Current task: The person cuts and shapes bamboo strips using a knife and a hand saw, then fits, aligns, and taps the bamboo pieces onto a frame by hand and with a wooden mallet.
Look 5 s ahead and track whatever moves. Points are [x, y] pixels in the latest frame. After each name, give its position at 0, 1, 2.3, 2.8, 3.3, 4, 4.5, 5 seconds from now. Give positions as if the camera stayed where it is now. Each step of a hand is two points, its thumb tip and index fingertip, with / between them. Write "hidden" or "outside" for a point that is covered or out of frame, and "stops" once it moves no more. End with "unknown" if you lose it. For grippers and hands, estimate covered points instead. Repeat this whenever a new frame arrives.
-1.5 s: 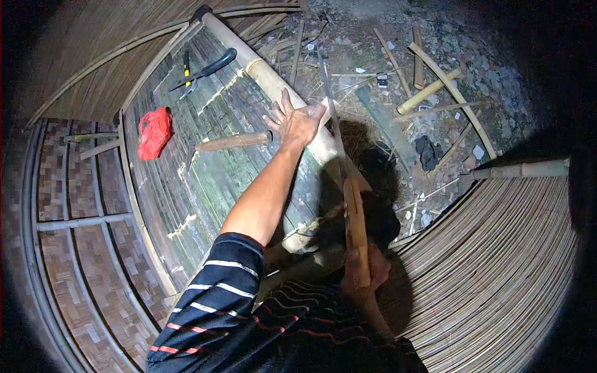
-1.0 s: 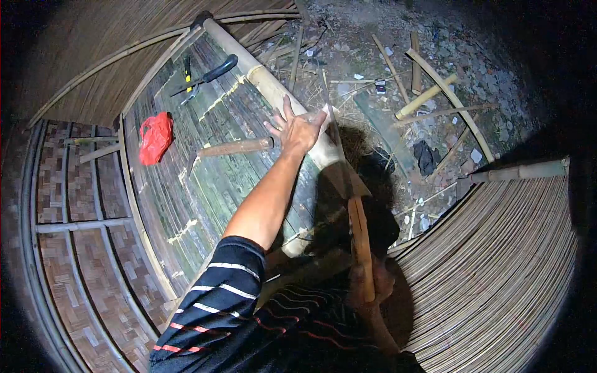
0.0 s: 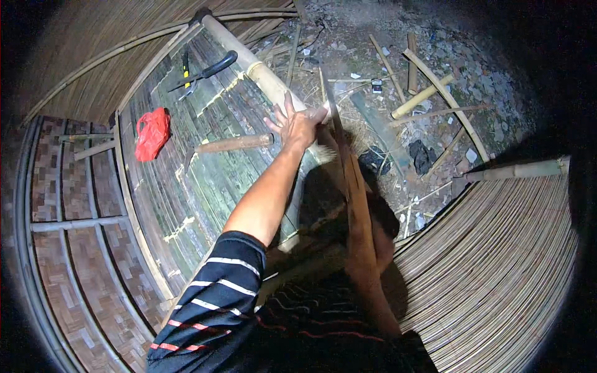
hand saw with wooden handle: [343, 149] [337, 151] [344, 160] [338, 139] [348, 167] [344, 160] [336, 150] [321, 115]
long flat bamboo strip: [323, 114] [321, 111] [214, 251] [213, 251] [216, 249] [216, 248] [221, 244] [221, 245]
right hand: [356, 228]/[361, 214] [347, 224]/[355, 209] [355, 233]/[364, 221] [347, 209]/[355, 197] [367, 237]/[370, 223] [365, 240]/[368, 228] [359, 228]/[366, 212] [345, 173]/[343, 171]

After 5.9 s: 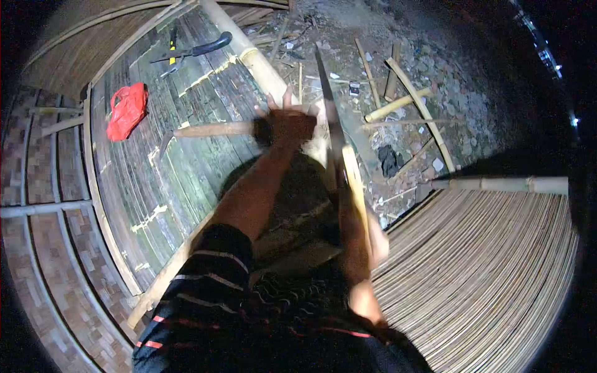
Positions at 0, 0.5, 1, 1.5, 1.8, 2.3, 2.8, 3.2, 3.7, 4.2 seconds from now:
hand saw with wooden handle: [338, 140] [338, 153] [332, 115] [332, 116] [330, 129] [334, 145] [358, 152] [400, 116] [235, 46] [213, 78]
long flat bamboo strip: [198, 233] [203, 231] [204, 228] [202, 231] [214, 221] [200, 234] [201, 232] [222, 213] [208, 222] [220, 218]
left hand: [316, 110]/[304, 106] [313, 117]/[304, 113] [316, 111]/[308, 110] [316, 110]/[304, 109] [315, 112]/[308, 102] [316, 111]/[307, 103] [315, 111]/[306, 103] [302, 103]/[296, 97] [293, 129]/[288, 126] [343, 309]/[347, 305]
right hand: [354, 218]/[355, 206] [358, 236]/[357, 225] [351, 181]/[346, 178] [349, 170]/[343, 176] [352, 187]/[348, 192] [350, 212]/[347, 211] [384, 205]/[379, 202] [416, 195]/[422, 188] [295, 59]/[286, 48] [283, 94]/[262, 74]

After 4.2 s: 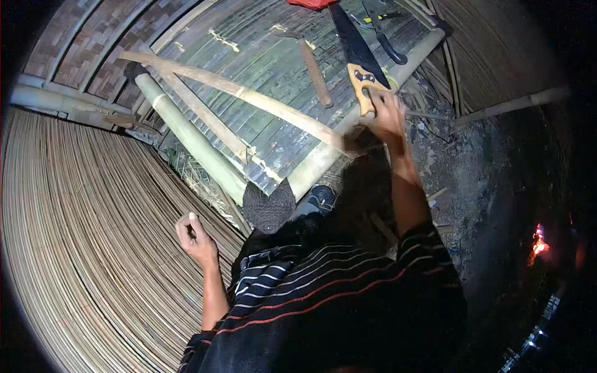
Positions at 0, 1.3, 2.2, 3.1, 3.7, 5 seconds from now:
hand saw with wooden handle: [359, 58] [356, 59] [356, 59] [359, 48] [293, 10] [283, 22]
long flat bamboo strip: [243, 93] [239, 102] [224, 97] [63, 165] [52, 147] [151, 117]
left hand: [193, 216]/[196, 220] [312, 150]/[316, 133] [302, 157]/[304, 140] unknown
right hand: [361, 116]/[371, 94] [314, 205]/[335, 186] [415, 270]/[432, 267] [368, 107]/[367, 87] [266, 36]/[267, 22] [320, 71]/[337, 60]

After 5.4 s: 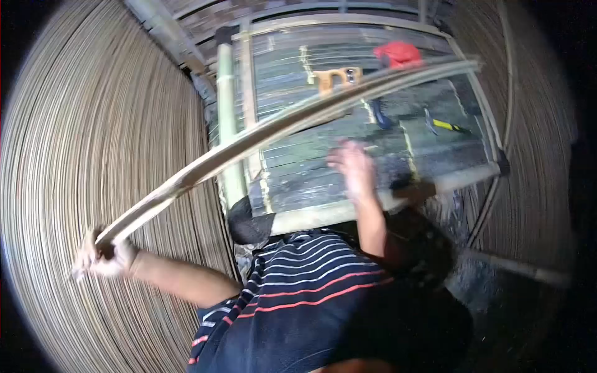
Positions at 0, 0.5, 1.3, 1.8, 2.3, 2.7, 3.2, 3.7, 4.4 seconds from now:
long flat bamboo strip: [266, 132] [328, 164] [374, 183] [357, 181] [332, 189] [406, 167] [370, 179] stops
flat bamboo strip with mitred end: [248, 93] [248, 93] [248, 93] [248, 93] [245, 102] [244, 101] [240, 116] [246, 133] [242, 133]
left hand: [71, 268]/[82, 268] [219, 174]/[234, 163] [299, 207]/[295, 192] [295, 211]/[296, 188] [296, 209]/[292, 193] [305, 214]/[295, 195] [294, 216]/[288, 196] [296, 212]/[294, 206] [297, 214]/[294, 200]
right hand: [353, 144]/[337, 143] [449, 157]/[432, 144] [450, 160]/[441, 166] [318, 141]/[324, 134] [238, 139]/[253, 125] [231, 129]/[246, 115] [238, 165]/[252, 141] [239, 166]/[251, 152] [229, 160]/[241, 145]

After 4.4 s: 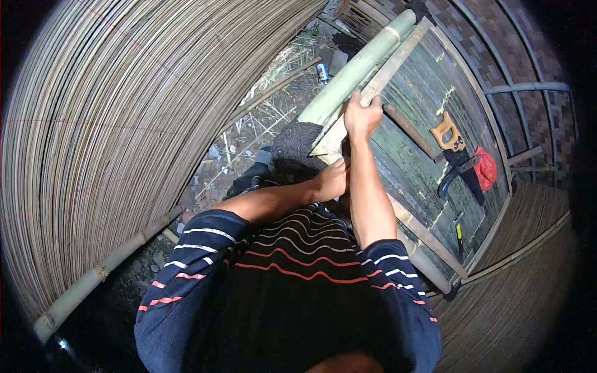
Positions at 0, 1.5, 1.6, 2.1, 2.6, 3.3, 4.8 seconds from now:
flat bamboo strip with mitred end: [376, 86] [361, 84] [361, 85] [371, 74] [386, 62] [384, 72] [374, 85]
left hand: [345, 185]/[356, 174] [354, 176]/[360, 168] [353, 177]/[361, 171] [347, 179]/[356, 165] [325, 151]/[331, 133] [323, 150]/[329, 132] [340, 128]/[322, 92]
right hand: [356, 94]/[371, 94] [348, 95]/[366, 92] [345, 94]/[359, 96] [345, 102]/[359, 111] [345, 100]/[358, 109] [350, 104]/[363, 113] [351, 177]/[360, 162]

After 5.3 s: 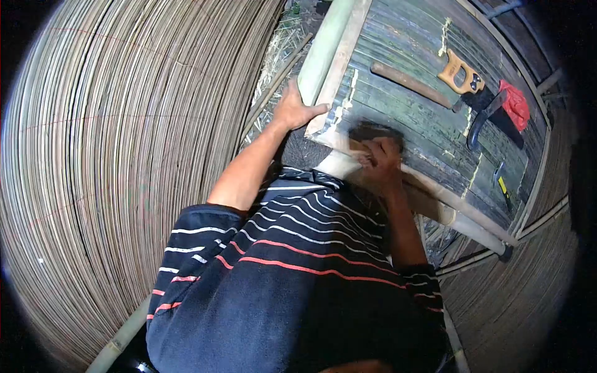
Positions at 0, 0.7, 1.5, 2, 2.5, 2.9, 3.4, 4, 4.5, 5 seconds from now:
long flat bamboo strip: [422, 182] [425, 183] [423, 181] [388, 123] [388, 123] [388, 123] [388, 123] [388, 123] [423, 151] [428, 185]
flat bamboo strip with mitred end: [343, 54] [344, 52] [346, 53] [349, 36] [345, 50] [344, 50] [342, 54] [344, 50] [339, 66] [345, 55]
left hand: [326, 108]/[298, 76] [328, 112]/[303, 77] [359, 63]/[329, 27] [325, 101]/[294, 70] [318, 116]/[298, 79] [318, 116]/[293, 79] [319, 118]/[295, 80] [319, 117]/[294, 81] [319, 120]/[293, 86] [321, 120]/[301, 63]
right hand: [362, 161]/[366, 144] [353, 153]/[354, 141] [348, 160]/[354, 142] [369, 40]/[385, 35] [349, 26]/[362, 32] [349, 28]/[371, 33] [339, 30]/[360, 36] [342, 94]/[360, 90] [334, 141]/[354, 131] [338, 145]/[357, 124]

